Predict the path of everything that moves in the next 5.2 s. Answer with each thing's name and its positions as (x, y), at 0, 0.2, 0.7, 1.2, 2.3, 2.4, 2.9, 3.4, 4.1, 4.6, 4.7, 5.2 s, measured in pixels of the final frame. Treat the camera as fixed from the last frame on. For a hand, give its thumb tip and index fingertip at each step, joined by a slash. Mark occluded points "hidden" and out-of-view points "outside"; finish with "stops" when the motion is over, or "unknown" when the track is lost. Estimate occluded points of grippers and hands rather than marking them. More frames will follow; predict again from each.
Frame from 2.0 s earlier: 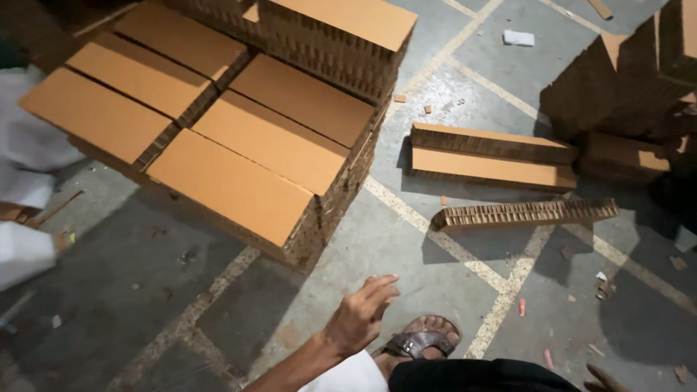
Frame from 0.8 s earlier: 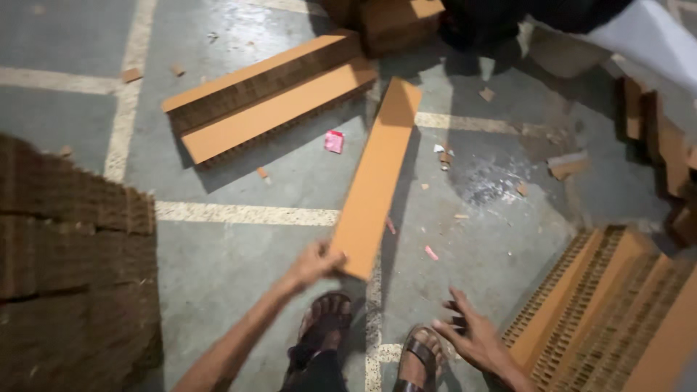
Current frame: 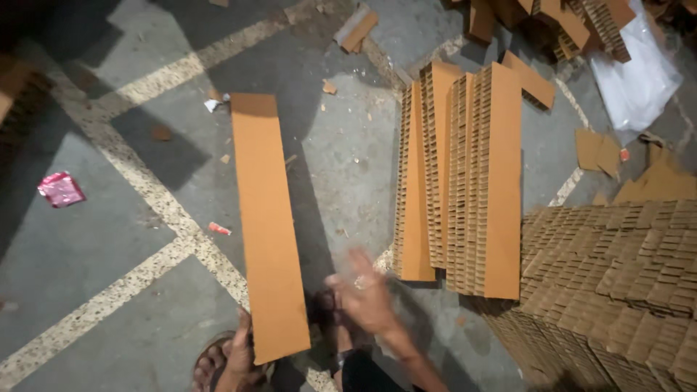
long honeycomb cardboard strip: (268, 223) (269, 224) (269, 225) (264, 221) (266, 220) (264, 217) (266, 219) (261, 218) (266, 222) (269, 220) (266, 220) (251, 241)
long honeycomb cardboard strip: (501, 180) (501, 180) (408, 161) (347, 160) stops
long honeycomb cardboard strip: (476, 182) (476, 182) (476, 182) (473, 166) (382, 149) stops
long honeycomb cardboard strip: (438, 163) (438, 163) (438, 163) (438, 163) (438, 163) (438, 163) (450, 151) (453, 131) (432, 161) (426, 144) (423, 155) (423, 155)
left hand: (242, 314)/(270, 317) (239, 312)/(265, 319) (245, 317)/(269, 325) (244, 316)/(266, 333) (249, 316)/(279, 319) (247, 315)/(276, 316) (250, 317)/(278, 316) (247, 319)/(277, 320) (249, 325)/(275, 325) (265, 318)/(287, 329) (261, 315)/(286, 326) (266, 326)/(293, 323)
right hand: (328, 278)/(348, 248) (473, 233)/(544, 212) (399, 246)/(451, 209) (436, 219)/(499, 202) (357, 226)/(405, 190) (376, 218)/(426, 186) (436, 217)/(474, 196) (435, 221)/(472, 202) (429, 217)/(437, 203) (396, 218)/(414, 193) (352, 232)/(362, 202) (196, 259)/(136, 248)

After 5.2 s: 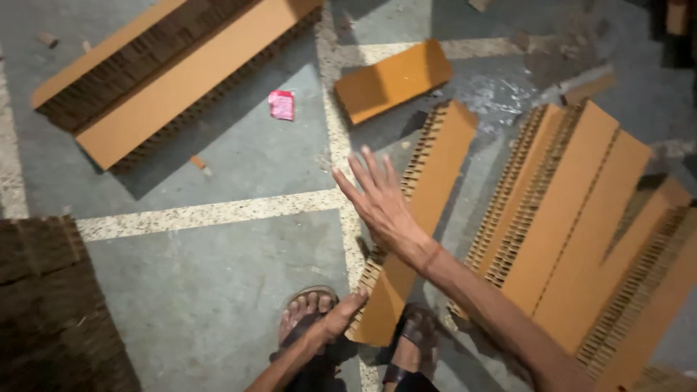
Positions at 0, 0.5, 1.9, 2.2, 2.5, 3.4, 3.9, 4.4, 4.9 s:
short honeycomb cardboard block: (393, 82) (388, 74) (470, 164) stops
left hand: (365, 291)/(382, 301) (364, 291)/(379, 305) (380, 321)/(376, 275) stops
right hand: (367, 205)/(337, 169) (321, 115)/(303, 88) (456, 213)/(456, 201) (456, 212)/(457, 199) (455, 211)/(455, 201) (453, 214)/(450, 206) (453, 213)/(454, 201) (454, 213)/(450, 206) (453, 214)/(455, 201)

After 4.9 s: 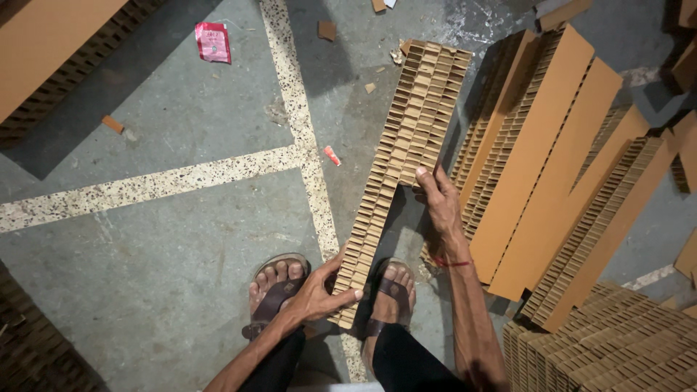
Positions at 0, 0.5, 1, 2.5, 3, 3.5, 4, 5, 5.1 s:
long honeycomb cardboard strip: (380, 183) (379, 183) (370, 197) (370, 166) stops
short honeycomb cardboard block: (435, 118) (433, 117) (394, 95) (391, 86) (397, 88) (395, 89) (393, 87) (392, 83) (394, 81)
left hand: (358, 294)/(351, 248) (358, 294)/(351, 249) (340, 285)/(353, 268) (338, 275)/(332, 245) (339, 275)/(332, 248) (338, 274)/(333, 248) (339, 273)/(334, 246) (326, 271)/(329, 271) (326, 271)/(328, 271)
right hand: (422, 172)/(422, 157) (420, 171)/(420, 159) (400, 189)/(441, 159) (369, 236)/(382, 217) (371, 236)/(383, 218) (370, 236)/(384, 219) (369, 263)/(391, 239) (341, 292)/(375, 243) (342, 290)/(375, 242)

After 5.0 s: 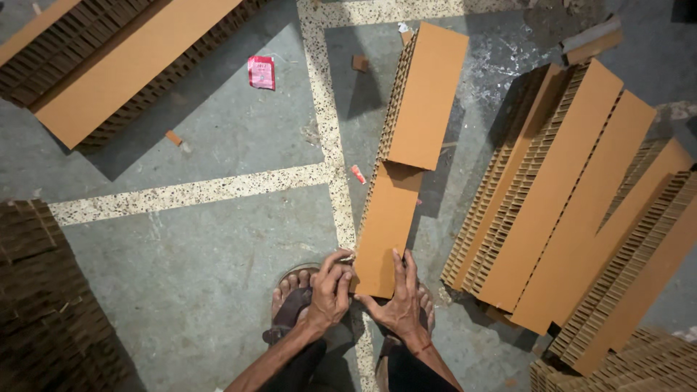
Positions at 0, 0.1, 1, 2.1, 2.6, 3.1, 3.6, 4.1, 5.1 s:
long honeycomb cardboard strip: (397, 177) (399, 177) (417, 162) stops
short honeycomb cardboard block: (427, 98) (429, 96) (442, 92) stops
left hand: (347, 272)/(349, 272) (347, 272)/(349, 272) (375, 278)/(370, 267) (370, 289)/(368, 270) (374, 288)/(370, 266) (372, 283)/(367, 259) (374, 269)/(372, 253) (384, 249)/(388, 245) (393, 254)/(397, 244)
right hand: (359, 295)/(397, 251) (360, 293)/(397, 250) (392, 290)/(385, 272) (400, 290)/(394, 283) (401, 288)/(400, 283) (402, 285)/(400, 282) (448, 270)/(439, 269) (464, 250)/(459, 263) (401, 261)/(397, 253)

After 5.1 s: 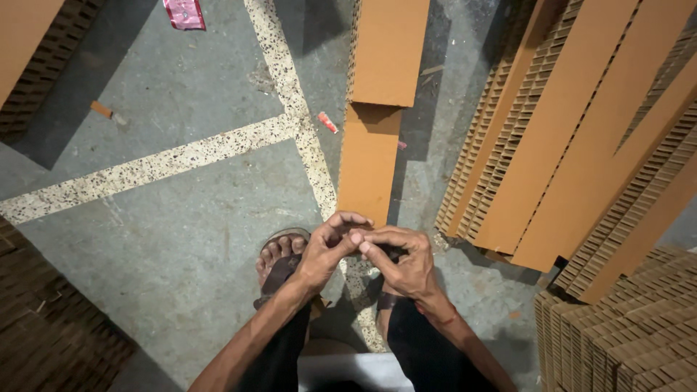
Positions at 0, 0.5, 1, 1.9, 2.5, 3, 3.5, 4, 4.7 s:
short honeycomb cardboard block: hidden hidden hidden hidden hidden hidden hidden (420, 125) (378, 190)
left hand: (358, 235)/(364, 223) (367, 245)/(366, 225) (365, 242)/(365, 225) (365, 250)/(365, 229) (355, 222)/(352, 203) outside unknown
right hand: (365, 245)/(360, 236) (372, 248)/(373, 249) (377, 246)/(371, 241) (370, 250)/(368, 246) (386, 240)/(378, 241) (394, 223)/(386, 227) (390, 228)/(388, 224) (401, 208)/(415, 154) (353, 234)/(419, 181)

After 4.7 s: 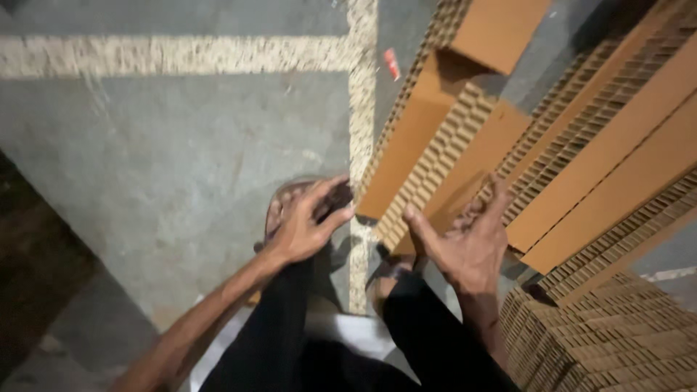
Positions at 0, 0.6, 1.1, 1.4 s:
long honeycomb cardboard strip: (430, 98) (441, 64) (443, 58) (445, 55)
short honeycomb cardboard block: (501, 24) (516, 44) (520, 40) (523, 37)
short honeycomb cardboard block: (452, 172) (416, 151) stops
left hand: (347, 215)/(343, 179) (346, 203)/(356, 191) stops
right hand: (413, 213)/(498, 174) (371, 189)/(435, 153) (366, 186)/(431, 149) (367, 188)/(430, 150)

